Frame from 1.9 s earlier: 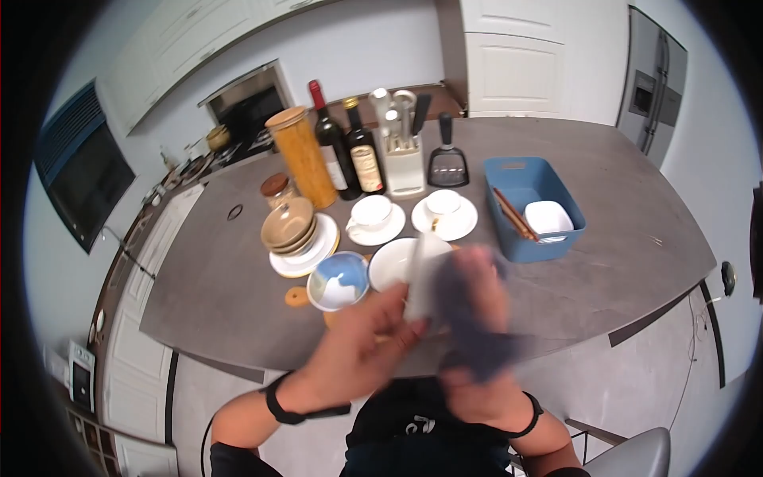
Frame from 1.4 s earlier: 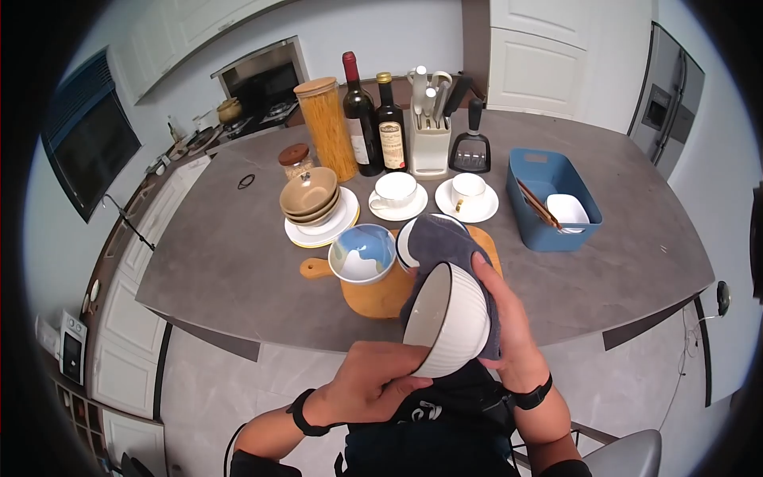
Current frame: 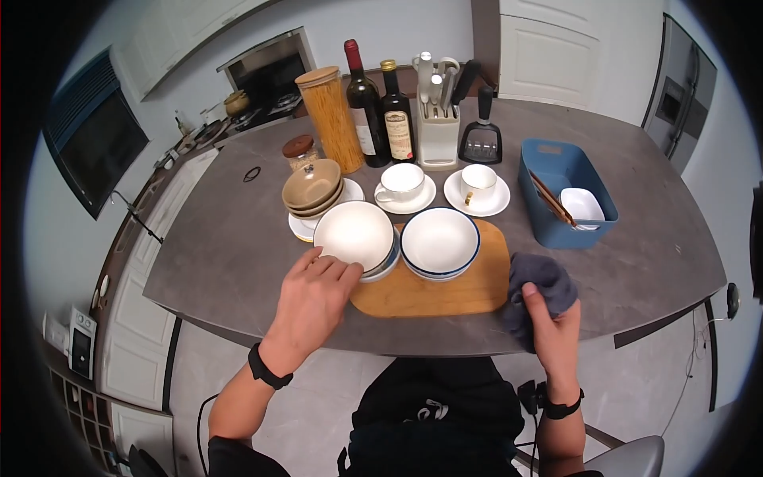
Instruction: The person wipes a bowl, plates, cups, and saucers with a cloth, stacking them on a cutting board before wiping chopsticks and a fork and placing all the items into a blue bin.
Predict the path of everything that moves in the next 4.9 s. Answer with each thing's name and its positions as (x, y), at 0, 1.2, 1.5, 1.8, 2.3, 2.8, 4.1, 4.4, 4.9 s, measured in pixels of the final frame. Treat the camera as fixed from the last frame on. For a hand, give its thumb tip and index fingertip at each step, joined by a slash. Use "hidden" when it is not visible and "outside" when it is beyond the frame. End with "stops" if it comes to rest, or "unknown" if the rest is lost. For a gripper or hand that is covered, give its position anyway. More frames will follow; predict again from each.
white ribbed bowl with dark rim: (354, 237) (330, 240) stops
gray cloth: (536, 292) (531, 317) stops
white bowl with blue rim: (440, 241) (432, 241) (366, 225) (347, 238) stops
plain white bowl: hidden hidden hidden hidden (408, 239) (364, 205) (404, 261) stops
left hand: (331, 293)/(356, 270) (346, 205)/(364, 210) (344, 204)/(363, 209) (336, 193)/(360, 210) (337, 193)/(362, 213) (339, 203)/(360, 211) (334, 199)/(359, 210) (331, 199)/(356, 209) (337, 211)/(357, 213)
right hand: (529, 288)/(527, 276) (435, 282)/(419, 207) (370, 261)/(358, 183) (353, 277)/(338, 202) (426, 289)/(420, 199) (395, 240)/(379, 168) (352, 273)/(348, 191) (353, 279)/(344, 211) (358, 273)/(342, 210)

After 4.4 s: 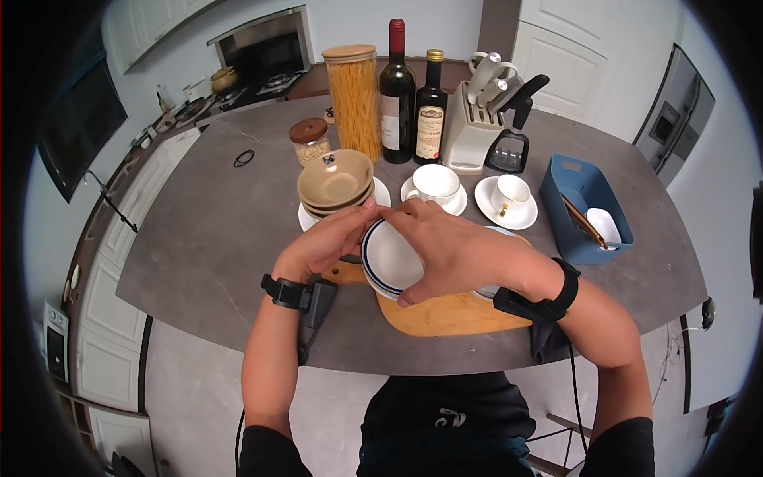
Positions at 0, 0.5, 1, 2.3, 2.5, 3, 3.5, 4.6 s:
white ribbed bowl with dark rim: (393, 257) (393, 257) (393, 257) (424, 210) (555, 134) (579, 186) (578, 186) hidden
white bowl with blue rim: (399, 253) (402, 253) (427, 240) (503, 261) stops
blue and white patterned bowl: (405, 275) (405, 275) (405, 275) (405, 275) (405, 275) (405, 275) (405, 275) (546, 157)
left hand: (371, 200)/(394, 213) (379, 215)/(397, 219) (375, 209)/(397, 214) (355, 182)/(397, 207) (361, 185)/(404, 215) (365, 188)/(403, 218) (365, 190)/(401, 218) (360, 186)/(399, 216)
right hand: (409, 301)/(392, 217) (421, 295)/(392, 217) (446, 288)/(411, 190) (442, 259)/(429, 166) (554, 157)/(560, 100) (573, 196)/(587, 170) (577, 204)/(585, 173) (547, 189)/(548, 132)

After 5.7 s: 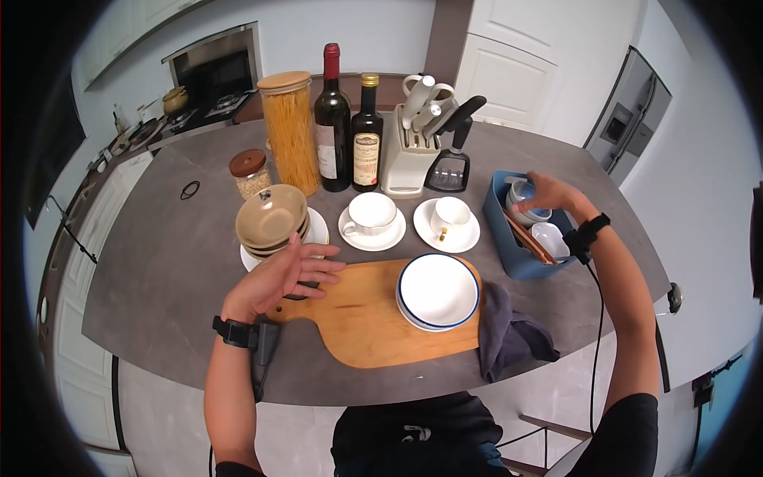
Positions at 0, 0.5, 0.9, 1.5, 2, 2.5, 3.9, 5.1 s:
white bowl with blue rim: (439, 290) (432, 293) (484, 225) (527, 196) (527, 196) (530, 205) stops
plain white bowl: hidden hidden (435, 292) (435, 292) (435, 292) (426, 293) (542, 192) hidden
white bowl with orange pattern: hidden hidden (431, 328) (431, 328) (431, 328) (431, 328) (426, 298) (531, 188)
blue and white patterned bowl: (525, 196) (540, 198) (540, 198) hidden hidden hidden hidden hidden
right hand: (512, 212)/(527, 179) (443, 335)/(417, 257) (485, 266)/(475, 185) (518, 210)/(530, 182) (516, 212)/(532, 179) (437, 329)/(415, 256) (424, 340)/(414, 261) (521, 200)/(544, 171)

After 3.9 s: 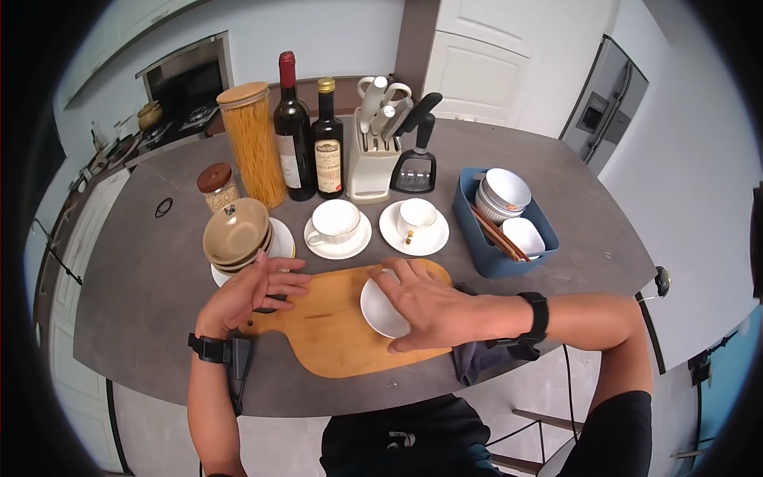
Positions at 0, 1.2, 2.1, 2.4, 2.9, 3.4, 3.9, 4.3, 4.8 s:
gray cloth: (483, 355) (483, 355) (483, 355) (483, 355) (483, 355) (483, 355) (483, 355) (485, 328) (503, 336)
white bowl with orange pattern: (391, 305) (501, 184) (508, 187) stops
stack of small white dishes: (522, 237) (522, 237) (520, 235) (519, 230) (537, 220) (419, 273) (419, 277) (427, 277) (427, 277)
left hand: (262, 247)/(301, 266) (262, 246)/(301, 266) (266, 249)/(301, 269) (265, 252)/(300, 269) (267, 250)/(299, 268) (273, 250)/(304, 267) (407, 312)/(406, 285) (452, 330)/(457, 310) (463, 362)/(455, 329)
right hand: (392, 348)/(376, 268) (490, 197)/(514, 166) (497, 246)/(527, 217) (498, 245)/(528, 215) (520, 233)/(535, 206) (421, 303)/(429, 234) (421, 309)/(424, 229) (468, 365)/(496, 351) (526, 331)/(513, 328)

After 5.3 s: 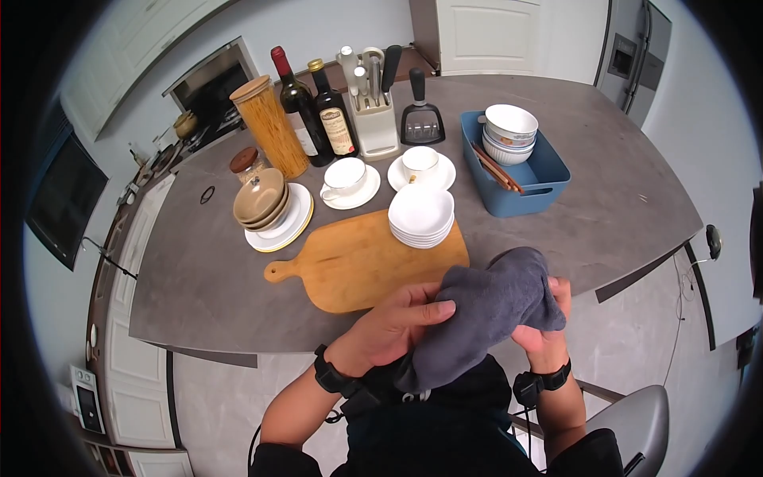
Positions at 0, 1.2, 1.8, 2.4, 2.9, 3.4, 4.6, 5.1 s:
gray cloth: (483, 312) (448, 342) (414, 318) (430, 327) (390, 339) (369, 364) (323, 316) (338, 308)
left hand: (449, 300)/(472, 284) (396, 350)/(429, 319) (383, 328)/(392, 295) (394, 341)/(402, 306) (350, 335)/(372, 321) (306, 361)/(312, 344) (257, 333)/(264, 320) (279, 300)/(272, 286)
right hand: (552, 277)/(513, 262) (465, 306)/(444, 295) (455, 328)/(464, 251) (459, 317)/(454, 273) (443, 356)/(451, 306) (370, 347)/(395, 325) (365, 310)/(376, 290) (378, 264)/(377, 262)

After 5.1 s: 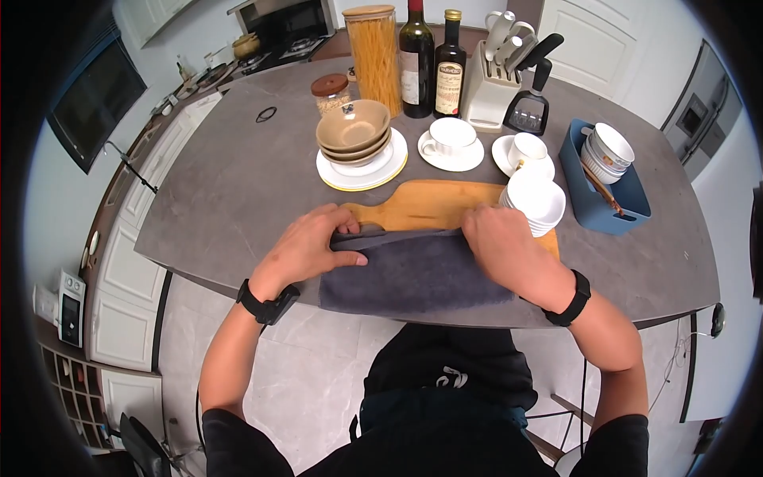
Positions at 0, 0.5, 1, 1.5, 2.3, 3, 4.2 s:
gray cloth: (415, 274) (410, 269) (415, 279) (414, 276) (545, 319) (538, 298) (552, 290)
left hand: (356, 250)/(351, 232) (331, 267)/(324, 259) (344, 249)/(340, 245) (344, 243)/(346, 231) (517, 361)/(528, 329) (525, 329)/(530, 288) (507, 257)/(524, 244)
right hand: (482, 239)/(481, 236) (504, 269)/(514, 260) (484, 245)/(489, 241) (478, 249)/(483, 234) (527, 263)/(487, 216) (574, 314)/(556, 277) (584, 273)/(575, 260)

